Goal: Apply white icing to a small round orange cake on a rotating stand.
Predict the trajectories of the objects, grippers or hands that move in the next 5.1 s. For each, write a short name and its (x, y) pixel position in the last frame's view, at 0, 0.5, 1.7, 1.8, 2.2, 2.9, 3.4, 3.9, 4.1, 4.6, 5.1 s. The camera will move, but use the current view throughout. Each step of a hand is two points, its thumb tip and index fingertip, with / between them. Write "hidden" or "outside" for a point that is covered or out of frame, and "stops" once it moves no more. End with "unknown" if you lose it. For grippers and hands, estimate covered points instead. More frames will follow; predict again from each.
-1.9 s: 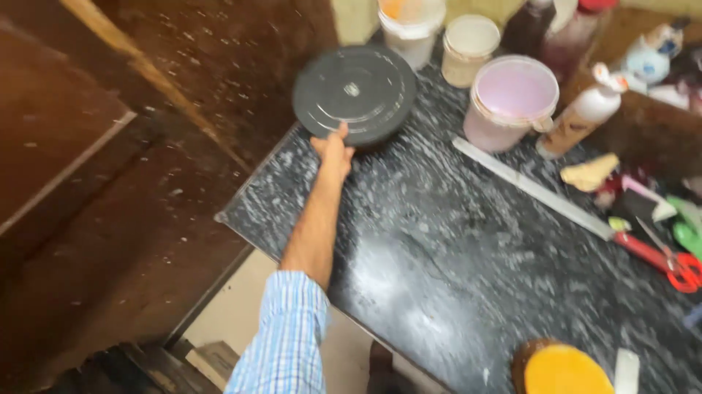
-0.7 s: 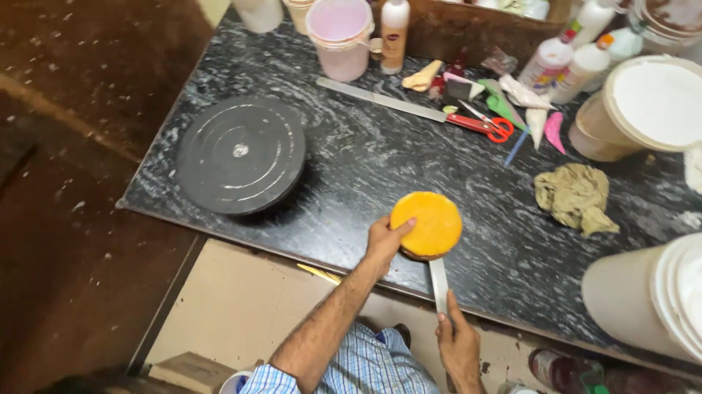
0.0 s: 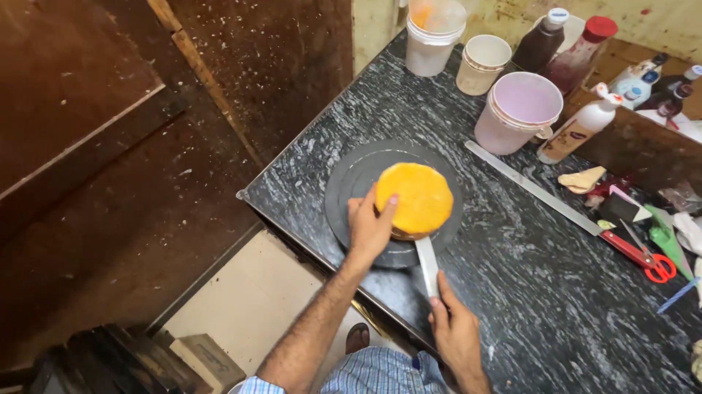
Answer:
round black cake turntable: (393, 202) (393, 202) (497, 278) (504, 278) (551, 277) (551, 277) (551, 277) (551, 277) (534, 275) (509, 274) (509, 274)
small round orange cake: (414, 199) (397, 188) (503, 274) (508, 272) (537, 268) (537, 268) (537, 268) (537, 268) (526, 264) (511, 263) (511, 263)
long knife with brown wooden handle: (427, 265) (414, 258) (600, 382) (631, 362) (568, 325) (557, 320) (560, 294) (545, 319) (581, 312) (555, 293) (547, 302)
left hand: (397, 202)/(377, 184) (412, 228)/(400, 181) (446, 297)/(412, 261) (451, 292)/(424, 258) (580, 289)/(581, 257) (561, 276)/(559, 250) (560, 280)/(558, 251) (557, 285)/(561, 258) (554, 276)/(557, 249) (553, 279)/(554, 251) (557, 284)/(561, 257)
right hand: (437, 301)/(445, 275) (426, 292)/(432, 267) outside outside/(611, 391) (567, 392)/(574, 361) outside/(568, 369) (563, 369)/(570, 339) (544, 387)/(552, 356) outside/(579, 363) (556, 370)/(564, 340) (540, 360)/(548, 334)

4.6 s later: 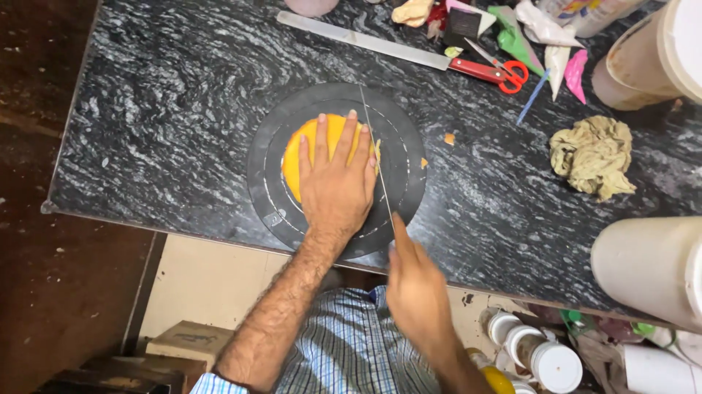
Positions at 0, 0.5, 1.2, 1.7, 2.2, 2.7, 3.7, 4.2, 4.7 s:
long knife with brown wooden handle: (381, 173) (384, 182) (384, 190) (377, 169) (432, 176) (384, 194) (412, 185) (377, 162) (382, 189)
left hand: (372, 159)/(363, 126) (375, 164)/(370, 130) (371, 157)/(362, 124) (372, 163)/(366, 129) (383, 170)/(376, 127) (370, 156)/(363, 122) (365, 154)/(361, 119) (371, 153)/(364, 121) (373, 156)/(371, 126)
right hand: (398, 254)/(401, 218) (390, 245)/(396, 214) (397, 267)/(402, 226) (390, 245)/(394, 214) (436, 253)/(446, 219) (397, 283)/(403, 242) (413, 263)/(420, 229) (393, 241)/(397, 202) (391, 252)/(395, 219)

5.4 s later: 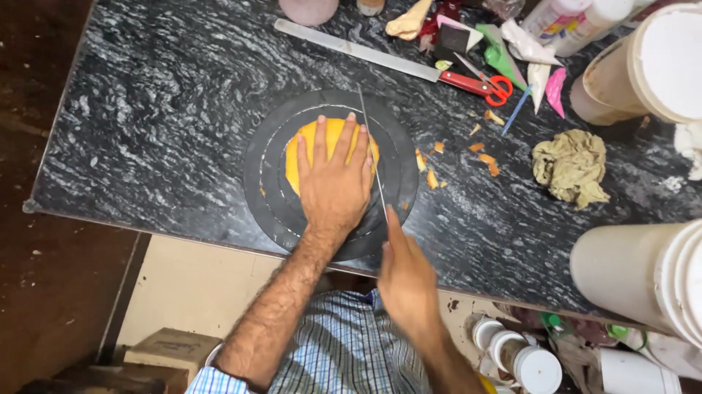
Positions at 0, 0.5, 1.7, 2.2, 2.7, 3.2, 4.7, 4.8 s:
long knife with brown wooden handle: (377, 173) (379, 193) (372, 146) (383, 209) (381, 194) (379, 172) (377, 198) (382, 204)
right hand: (390, 247)/(395, 210) (387, 258)/(391, 225) (386, 229)/(391, 193) (390, 270)/(396, 235) (395, 274)/(398, 233) (388, 241)/(392, 206) (386, 258)/(392, 223) (394, 272)/(399, 238)

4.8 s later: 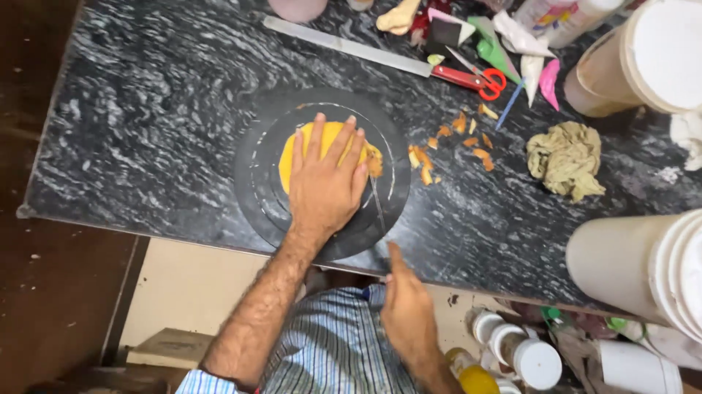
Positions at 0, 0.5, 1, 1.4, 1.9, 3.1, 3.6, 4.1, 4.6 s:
long knife with brown wooden handle: (377, 206) (372, 196) (366, 166) (416, 179) (372, 194) (370, 189) (367, 189) (418, 186) (371, 193)
right hand: (390, 274)/(394, 239) (389, 278)/(392, 236) (380, 241)/(384, 206) (413, 253)/(420, 219) (386, 269)/(390, 226) (386, 271)/(389, 230) (380, 252)/(383, 214) (411, 255)/(419, 221) (385, 278)/(392, 236)

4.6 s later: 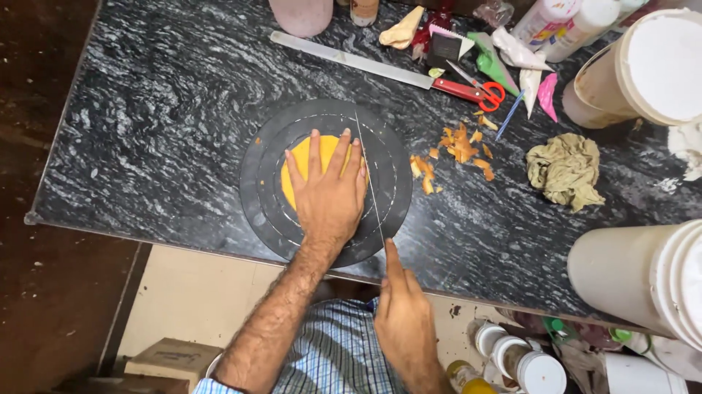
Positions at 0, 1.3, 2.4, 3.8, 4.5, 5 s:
long knife with brown wooden handle: (373, 197) (449, 192) stops
left hand: (363, 170)/(356, 142) (274, 180)/(254, 159) (287, 164)/(258, 143) (273, 169)/(258, 145) (288, 173)/(265, 152) (278, 175)/(260, 148)
right hand: (387, 281)/(394, 240) (409, 184)/(415, 157) (361, 156)/(370, 124) (415, 186)/(432, 152) (352, 179)/(360, 144) (423, 162)/(435, 129)

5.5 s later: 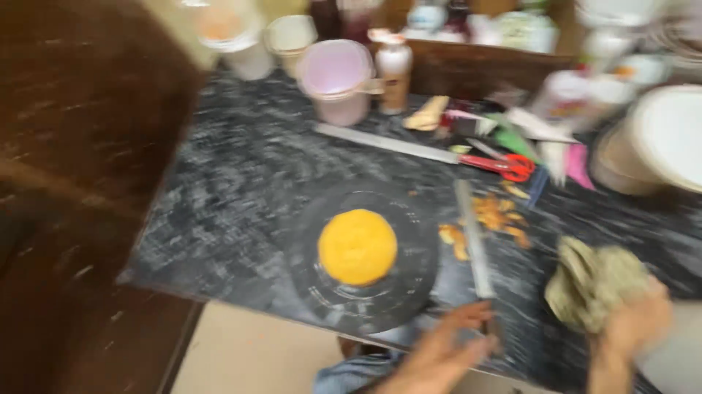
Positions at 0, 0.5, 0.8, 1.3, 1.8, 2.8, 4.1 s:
round black cake turntable: (362, 256) (362, 256) (362, 256) (362, 256) (362, 256) (220, 207) (227, 207)
small round orange cake: (358, 247) (358, 247) (358, 247) (358, 247) (358, 247) (210, 199) (212, 199)
long knife with brown wooden handle: (478, 260) (478, 260) (478, 260) (478, 260) (478, 260) (494, 271) (436, 250)
crumpled beige cloth: (596, 285) (583, 339) (573, 341) (579, 315) (633, 245) stops
thin blue stick: (537, 187) (537, 187) (537, 187) (537, 187) (546, 178) (553, 182) (553, 182)
pile of cake trimmings: (493, 217) (493, 217) (493, 217) (493, 217) (493, 217) (459, 229) (415, 247)
left hand: (482, 344)/(474, 306) (574, 329)/(573, 317) (585, 336)/(588, 335) (603, 351)/(614, 355) (379, 334)/(379, 306) (227, 256)/(223, 241) (255, 331)/(261, 334)
right hand: (559, 243)/(567, 235) (520, 323)/(535, 313) (547, 389)/(572, 383) (610, 324)/(649, 314) (547, 202)/(548, 190) (519, 312)/(519, 298) (479, 275)/(471, 263)

